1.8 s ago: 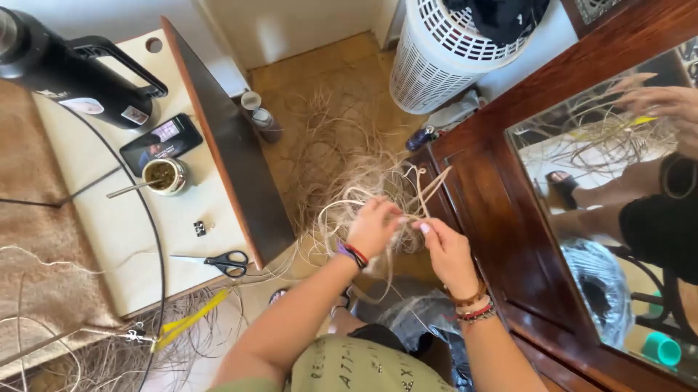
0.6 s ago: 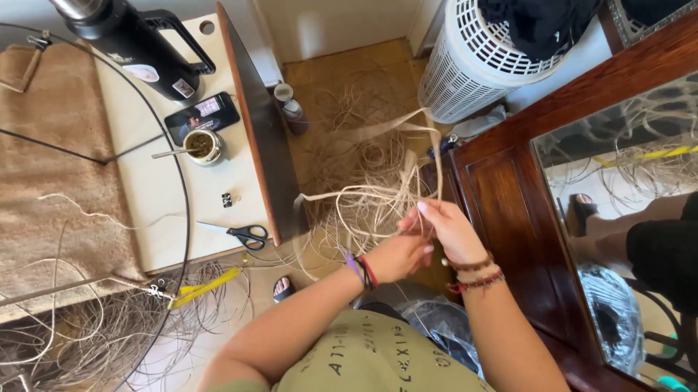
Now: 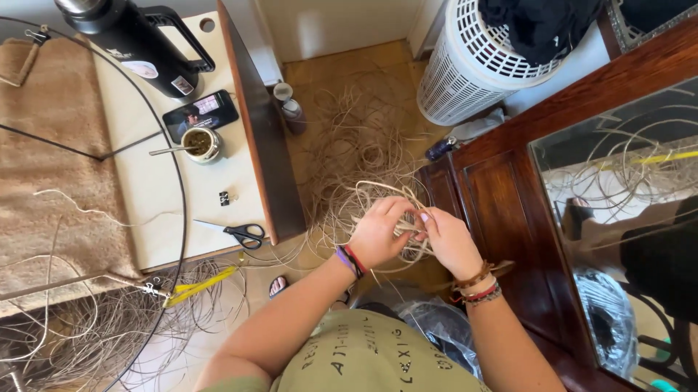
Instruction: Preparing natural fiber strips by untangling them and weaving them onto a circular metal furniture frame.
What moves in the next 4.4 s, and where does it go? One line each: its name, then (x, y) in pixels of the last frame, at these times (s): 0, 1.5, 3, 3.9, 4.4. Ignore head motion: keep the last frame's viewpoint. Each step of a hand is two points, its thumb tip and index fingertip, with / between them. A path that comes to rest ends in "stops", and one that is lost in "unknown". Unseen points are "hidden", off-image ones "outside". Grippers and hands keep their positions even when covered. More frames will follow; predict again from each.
long tan fiber strand: (408, 220) (392, 212) (414, 196) stops
left hand: (407, 235)/(414, 212) (378, 150)/(395, 151) (371, 124)/(385, 128) (364, 120)/(373, 124) (357, 125)/(361, 128)
right hand: (419, 216)/(413, 221) (414, 271)/(418, 279) (432, 226)/(428, 242) (466, 219)/(460, 233) (468, 225)/(458, 237)

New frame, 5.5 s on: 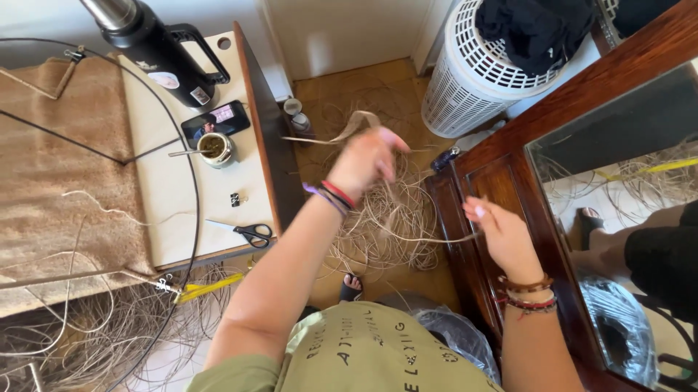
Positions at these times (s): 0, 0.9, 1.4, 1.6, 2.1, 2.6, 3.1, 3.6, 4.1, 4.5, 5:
long tan fiber strand: (393, 212) (417, 167) (419, 208) (417, 203) (410, 200) (403, 188) (403, 192) (393, 200) (394, 196) (402, 210) (436, 204)
left hand: (389, 150)/(406, 147) (427, 173)/(436, 187) (400, 152)/(420, 165) (394, 131)/(412, 137) (391, 129)/(415, 129) (388, 108)/(418, 112) (387, 120)/(414, 124) (383, 130)/(407, 132) (393, 130)/(417, 138) (397, 130)/(421, 132) (429, 168)/(450, 164)
right hand: (483, 210)/(469, 201) (456, 199)/(436, 197) (424, 241)/(422, 246) (426, 245)/(421, 249) (435, 256)/(441, 271) (434, 249)/(437, 264) (436, 252)/(444, 268) (430, 257)/(436, 266) (417, 246)/(421, 261) (422, 257)/(429, 269) (452, 189)/(445, 179)

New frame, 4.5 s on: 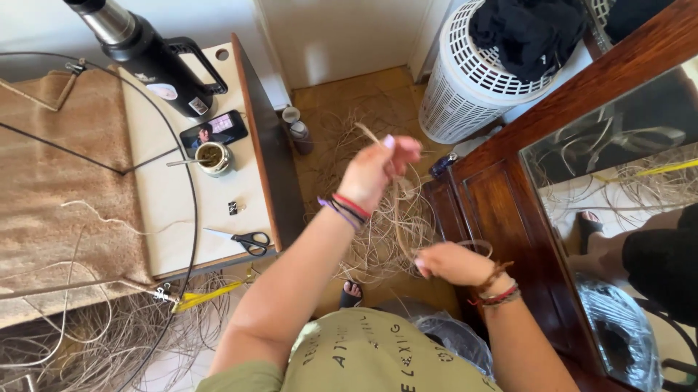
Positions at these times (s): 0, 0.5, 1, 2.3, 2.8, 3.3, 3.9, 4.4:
long tan fiber strand: (397, 218) (429, 212) (394, 229) (225, 308) (153, 379) (127, 374) (156, 369) outside
left hand: (390, 139)/(414, 141) (422, 176)/(443, 172) (405, 226)/(433, 207) (133, 347)/(144, 334) outside/(80, 377) outside outside outside/(109, 388)
right hand: (418, 265)/(425, 276) (446, 196)/(439, 187) (396, 237)/(393, 269) (286, 297)/(284, 292) (168, 379)/(178, 372) (234, 307)/(241, 315) (186, 358)/(191, 352) outside/(178, 391)

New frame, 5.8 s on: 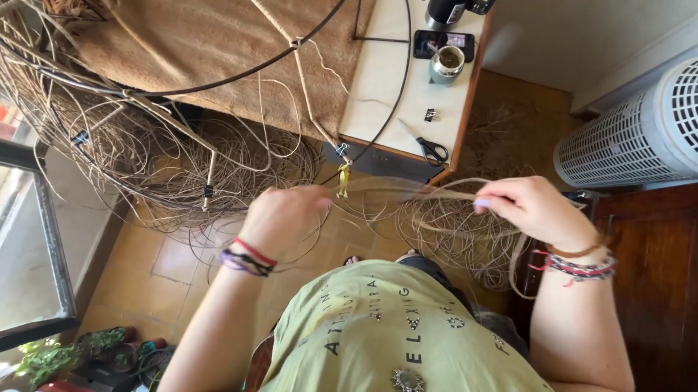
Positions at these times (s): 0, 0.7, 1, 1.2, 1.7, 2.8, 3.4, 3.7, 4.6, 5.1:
long tan fiber strand: (425, 194) (416, 191) (426, 175) (417, 194) (398, 188) (406, 188) (399, 189) (389, 186) (368, 207) (333, 162)
left hand: (326, 203)/(327, 197) (327, 191)/(314, 197) (431, 221)/(423, 188) (398, 195)/(392, 197) (379, 189)/(377, 192) (351, 189)/(346, 193) (373, 197)/(365, 201) (308, 193)/(302, 198) (371, 233)/(359, 165) (267, 187)/(268, 187)
right hand: (483, 202)/(475, 209) (480, 203)/(475, 212) (425, 205)/(416, 209) (441, 202)/(432, 194) (407, 212)/(399, 175) (455, 191)/(457, 185) (429, 203)/(421, 196) (461, 196)/(456, 195) (392, 205)/(381, 197) (399, 147)/(388, 149)

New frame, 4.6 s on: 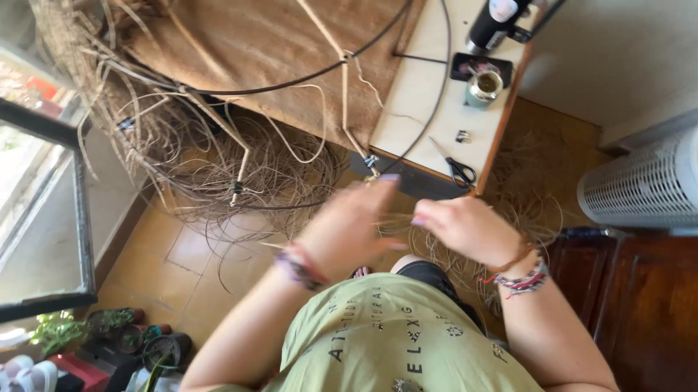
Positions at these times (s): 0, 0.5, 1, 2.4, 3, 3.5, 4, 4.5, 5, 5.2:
long tan fiber strand: (397, 221) (368, 174) (310, 140) outside outside outside outside outside outside outside
left hand: (400, 248)/(395, 180) (302, 192)/(303, 191) (242, 165)/(245, 164) outside outside outside outside outside outside outside
right hand: (421, 222)/(411, 213) (435, 166)/(423, 167) (382, 130)/(378, 136) outside outside outside outside outside outside outside

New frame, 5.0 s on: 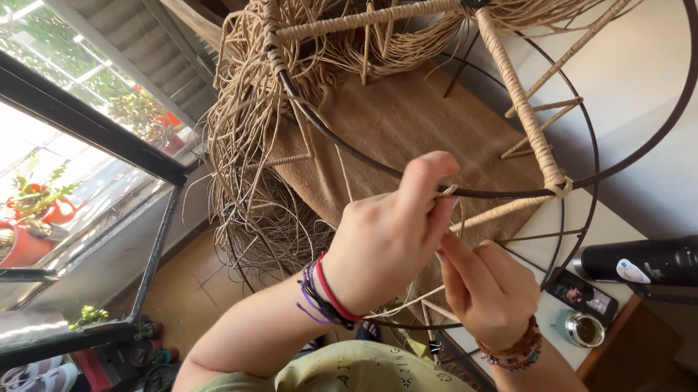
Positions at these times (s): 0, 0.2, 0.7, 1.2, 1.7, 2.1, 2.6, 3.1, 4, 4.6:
long tan fiber strand: (447, 201) (421, 300) (426, 230) (404, 231) (412, 241) (411, 238) (410, 230) (410, 233) (413, 238) (417, 229)
left hand: (444, 198)/(449, 170) (425, 211)/(465, 162) (413, 257)/(413, 235) (357, 231)/(373, 196) (376, 229)/(367, 185) (383, 226)/(373, 237) (397, 242)/(406, 229) (399, 245)/(419, 215) (391, 246)/(404, 209) (404, 241)/(409, 239)
right hand: (442, 256)/(442, 236) (437, 261)/(442, 254) (427, 262)/(418, 259) (406, 256)/(408, 242) (412, 256)/(416, 257) (422, 249)/(422, 244) (417, 251)/(413, 241) (418, 254)/(409, 251) (420, 253)/(419, 247) (421, 255)/(414, 247)

